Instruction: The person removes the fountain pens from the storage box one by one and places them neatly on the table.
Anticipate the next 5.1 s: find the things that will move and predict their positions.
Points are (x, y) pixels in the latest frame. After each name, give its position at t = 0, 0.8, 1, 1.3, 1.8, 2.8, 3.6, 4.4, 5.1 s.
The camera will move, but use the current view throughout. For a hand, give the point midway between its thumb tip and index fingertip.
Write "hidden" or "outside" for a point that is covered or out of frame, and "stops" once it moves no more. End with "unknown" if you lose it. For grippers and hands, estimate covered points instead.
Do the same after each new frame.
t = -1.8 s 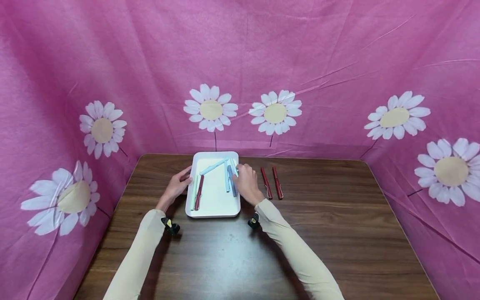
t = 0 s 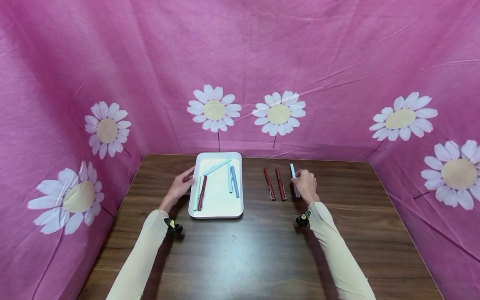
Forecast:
light blue fountain pen: (229, 178) (229, 178) (229, 178) (229, 178) (229, 178) (229, 178) (229, 178) (230, 167) (227, 172)
right hand: (300, 178) (299, 181) (299, 181) (298, 179) (285, 168) (244, 171) (230, 180) (234, 178) (231, 184)

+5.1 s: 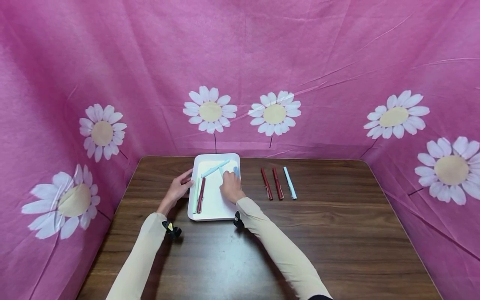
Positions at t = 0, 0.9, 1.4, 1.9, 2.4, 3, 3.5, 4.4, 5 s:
light blue fountain pen: (223, 172) (226, 165) (230, 161) (243, 159) (259, 156) (271, 158) (284, 156) (299, 176) (300, 177)
right hand: (229, 184) (233, 172) (239, 168) (252, 165) (266, 163) (279, 165) (291, 164) (308, 182) (309, 184)

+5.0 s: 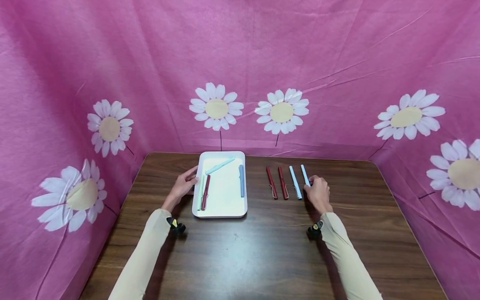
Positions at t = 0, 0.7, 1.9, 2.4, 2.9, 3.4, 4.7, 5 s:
darker blue fountain pen: (242, 181) (242, 181) (242, 181) (242, 181) (241, 173) (243, 172) (246, 170) (241, 184)
right hand: (315, 184) (307, 170) (240, 165) (236, 189) (243, 191) (245, 192) (248, 188) (249, 184)

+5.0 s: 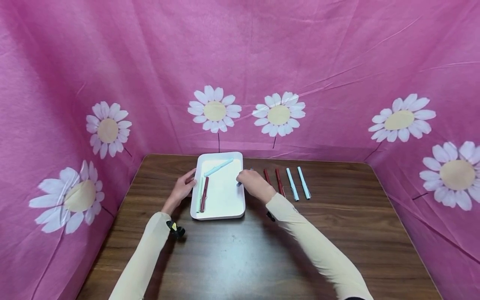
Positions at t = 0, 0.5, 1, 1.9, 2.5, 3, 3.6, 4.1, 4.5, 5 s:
darker blue fountain pen: (240, 182) (245, 175) (254, 168) (256, 175) (257, 183) stops
right hand: (247, 185) (247, 177) (255, 164) (258, 164) (261, 175) (261, 178) (262, 177) (261, 172) (247, 167) (225, 180)

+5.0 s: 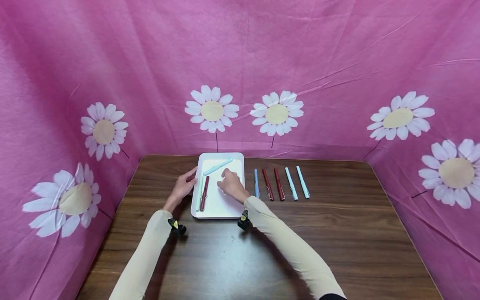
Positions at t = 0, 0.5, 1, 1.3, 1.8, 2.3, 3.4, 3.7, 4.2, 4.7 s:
dark red fountain pen: (205, 193) (205, 193) (209, 194) (211, 195) (211, 192) (217, 180) (272, 163) (283, 166) (303, 172) (313, 180)
right hand: (224, 180) (211, 193) (208, 196) (210, 196) (211, 195) (219, 183) (276, 162) (289, 165) (308, 170) (319, 178)

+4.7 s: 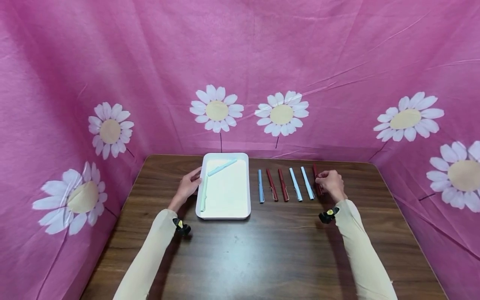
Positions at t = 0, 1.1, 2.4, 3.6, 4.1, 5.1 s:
light blue fountain pen: (222, 167) (222, 167) (222, 167) (222, 167) (222, 167) (229, 181)
right hand: (324, 179) (327, 181) (273, 158) (239, 168) (227, 170) (238, 168)

